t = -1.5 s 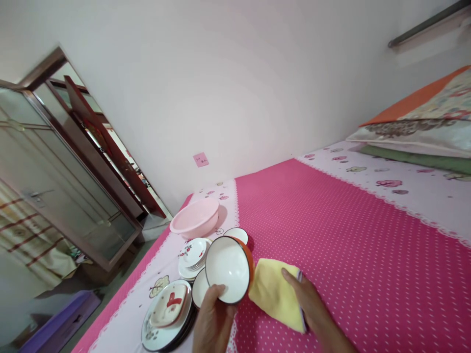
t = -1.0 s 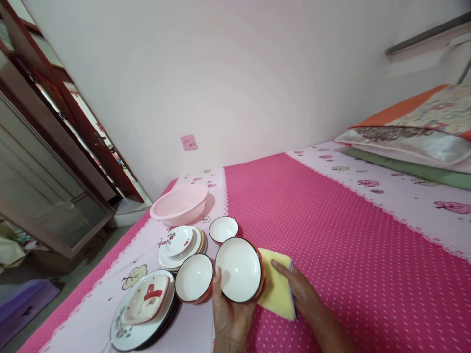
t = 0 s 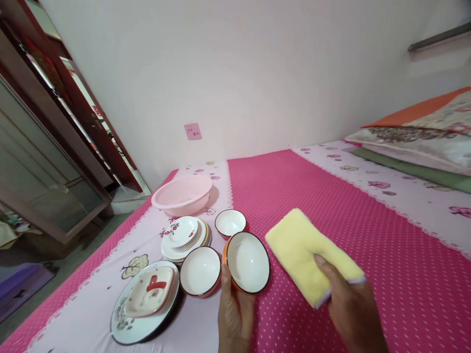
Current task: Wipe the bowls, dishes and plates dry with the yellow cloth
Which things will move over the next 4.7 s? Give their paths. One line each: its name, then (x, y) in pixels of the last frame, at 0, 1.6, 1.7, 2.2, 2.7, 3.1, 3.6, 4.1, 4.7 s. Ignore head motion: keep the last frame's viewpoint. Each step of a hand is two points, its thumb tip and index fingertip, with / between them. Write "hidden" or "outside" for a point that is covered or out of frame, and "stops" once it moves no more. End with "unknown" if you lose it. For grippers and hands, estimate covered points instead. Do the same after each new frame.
orange bowl with white inside: (247, 263) (250, 270) (252, 269) (255, 269) (255, 267) (255, 265) (254, 264) (248, 269) (245, 287)
yellow cloth: (311, 257) (271, 302) (267, 298) (283, 297) (289, 292) (280, 288) (267, 290) (263, 296) (286, 301)
left hand: (224, 264)/(224, 250) (234, 269)/(242, 258) (234, 266)/(241, 255) (244, 274)/(249, 255) unknown
right hand: (312, 256)/(312, 249) (253, 308)/(256, 282) (253, 307)/(250, 289) (258, 303)/(257, 275) (262, 302)/(258, 270) (261, 296)/(256, 278) (260, 297)/(252, 285) (252, 308)/(247, 300) (268, 319)/(254, 280)

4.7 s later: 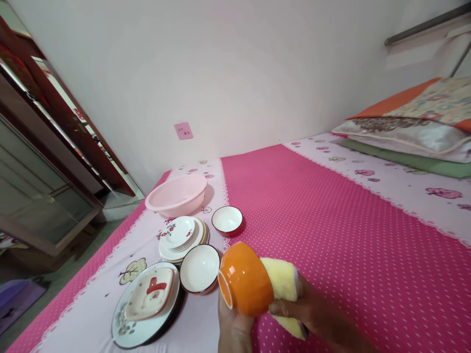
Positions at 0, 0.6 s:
orange bowl with white inside: (244, 279) (245, 263)
yellow cloth: (283, 287) (273, 279)
left hand: (226, 265)/(234, 256) (237, 261)/(245, 251)
right hand: (267, 306)/(252, 271) (257, 295)/(251, 270)

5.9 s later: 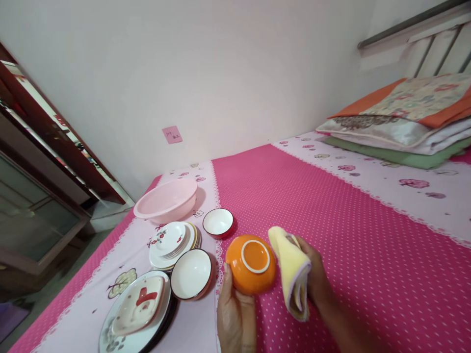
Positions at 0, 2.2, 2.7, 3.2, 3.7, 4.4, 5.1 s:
orange bowl with white inside: (251, 265) (251, 261) (237, 282) (257, 277) (239, 275) (258, 274) (224, 211)
yellow cloth: (291, 270) (272, 291) (258, 262) (279, 289) (327, 234) (289, 255) (289, 255)
left hand: (230, 264)/(227, 251) (235, 261)/(245, 251) (226, 261)/(240, 251) (258, 270)/(242, 248) (212, 269)/(220, 254) (228, 263)/(243, 250) (234, 268)/(244, 265)
right hand: (289, 235)/(289, 246) (267, 295)/(251, 273) (277, 280)/(253, 265) (257, 277)/(249, 271) (328, 225)/(315, 219) (270, 259)/(266, 262) (234, 207)/(234, 209)

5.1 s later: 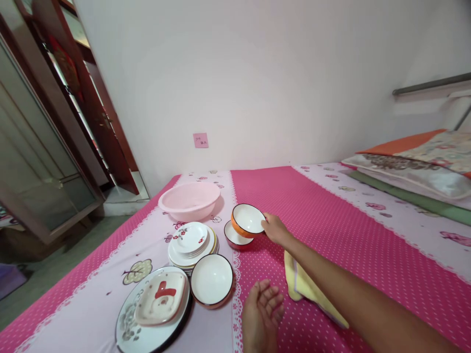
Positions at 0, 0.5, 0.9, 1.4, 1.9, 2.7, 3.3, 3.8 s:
orange bowl with white inside: (248, 221) (240, 229) (240, 228) (239, 229) (236, 229) stops
orange bowl with white inside: (212, 280) (212, 280) (212, 280) (212, 280) (212, 280) (214, 281) (262, 282) (253, 285)
yellow cloth: (307, 287) (307, 287) (307, 287) (307, 287) (307, 287) (307, 287) (307, 287) (302, 272)
left hand: (257, 282)/(267, 282) (260, 286)/(270, 286) (261, 287)/(271, 287) (263, 288)/(272, 287) (263, 289)/(275, 288) (265, 294)/(267, 293) (235, 276)/(251, 264) (237, 280)/(239, 270)
right hand: (260, 219)/(258, 220) (248, 228)/(252, 224) (247, 227)/(251, 223) (245, 226)/(248, 223) (239, 226)/(242, 227) (229, 275)/(229, 278) (278, 278)/(271, 282) (304, 298)/(294, 272)

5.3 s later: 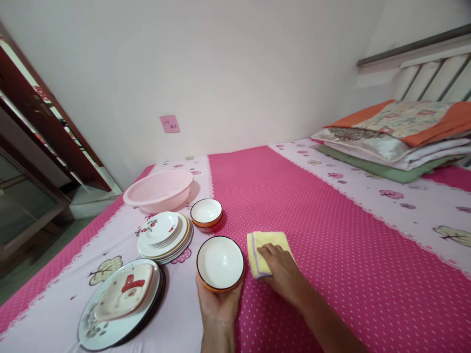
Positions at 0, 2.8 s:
orange bowl with white inside: (220, 264) (241, 264)
yellow cloth: (269, 252) (267, 264)
left hand: (206, 262)/(210, 252) (227, 260)/(225, 242)
right hand: (269, 276)/(255, 253) (253, 271)/(242, 255)

